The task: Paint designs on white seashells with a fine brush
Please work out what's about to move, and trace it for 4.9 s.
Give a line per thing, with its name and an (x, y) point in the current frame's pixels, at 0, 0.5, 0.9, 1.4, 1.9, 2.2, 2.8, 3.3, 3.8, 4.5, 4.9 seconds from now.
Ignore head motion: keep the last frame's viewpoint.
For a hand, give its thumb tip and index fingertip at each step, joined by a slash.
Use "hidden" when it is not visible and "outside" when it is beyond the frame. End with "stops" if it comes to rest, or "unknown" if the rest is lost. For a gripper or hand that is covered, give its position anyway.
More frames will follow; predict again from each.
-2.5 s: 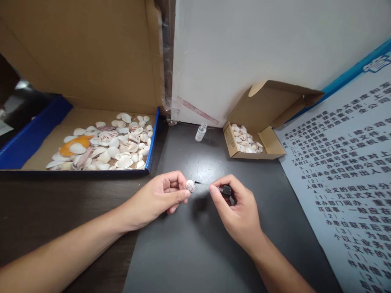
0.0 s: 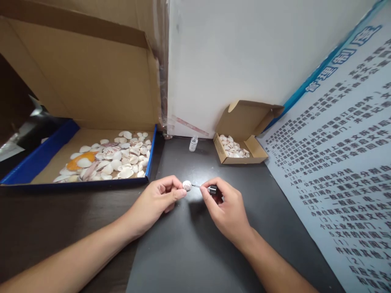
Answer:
right hand: (203, 190)/(203, 194) (205, 189)/(205, 194) (205, 189)/(204, 192) (205, 188)/(205, 191) (200, 193)/(199, 195) (202, 191)/(202, 194) (205, 190)/(202, 192) (210, 186)/(209, 191) (213, 188)/(206, 188) (205, 190)/(201, 184) (205, 193)/(199, 186)

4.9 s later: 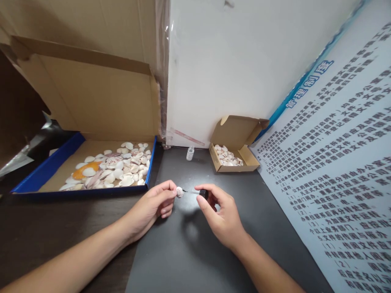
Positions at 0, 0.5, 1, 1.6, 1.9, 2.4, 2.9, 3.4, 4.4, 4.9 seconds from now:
right hand: (200, 198)/(194, 192) (199, 200)/(194, 194) (199, 200)/(195, 197) (197, 203)/(193, 200) (197, 203)/(193, 200) (196, 204)/(192, 202) (198, 200)/(194, 198) (197, 202)/(193, 200) stops

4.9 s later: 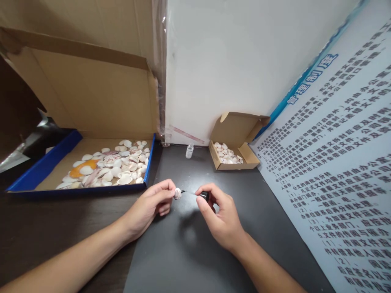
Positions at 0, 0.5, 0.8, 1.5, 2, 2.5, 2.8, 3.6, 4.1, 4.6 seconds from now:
fine brush with black cap handle: (199, 195) (196, 200) (197, 200) (194, 200) (196, 200) (194, 201) (199, 195) (200, 197) (199, 198) (199, 195)
right hand: (197, 200)/(195, 200) (195, 206)/(192, 205) (194, 206)/(192, 205) (191, 207)/(189, 205) (194, 204)/(192, 205) (192, 207)/(188, 204) (198, 199)/(195, 201) stops

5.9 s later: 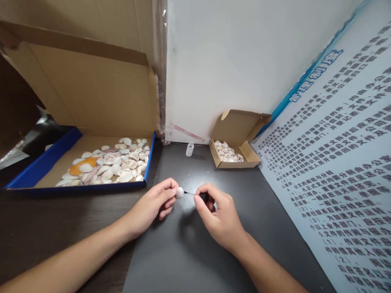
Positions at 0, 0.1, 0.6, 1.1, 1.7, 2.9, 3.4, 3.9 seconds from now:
fine brush with black cap handle: (199, 195) (200, 196) (201, 197) (199, 198) (197, 197) (194, 201) (195, 199) (196, 195)
right hand: (196, 200)/(196, 203) (198, 199)/(198, 203) (197, 199)/(198, 204) (197, 201)/(195, 205) (195, 201)/(194, 203) (193, 208)/(190, 206) (196, 203)/(190, 205) (199, 197)/(192, 200)

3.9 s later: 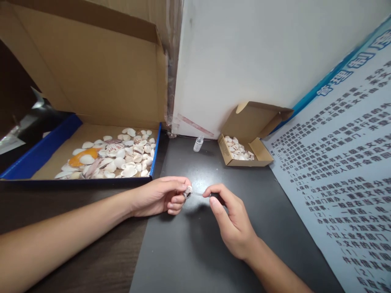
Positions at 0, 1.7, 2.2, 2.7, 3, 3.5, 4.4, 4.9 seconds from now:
right hand: (212, 199)/(204, 201) (210, 201)/(207, 207) stops

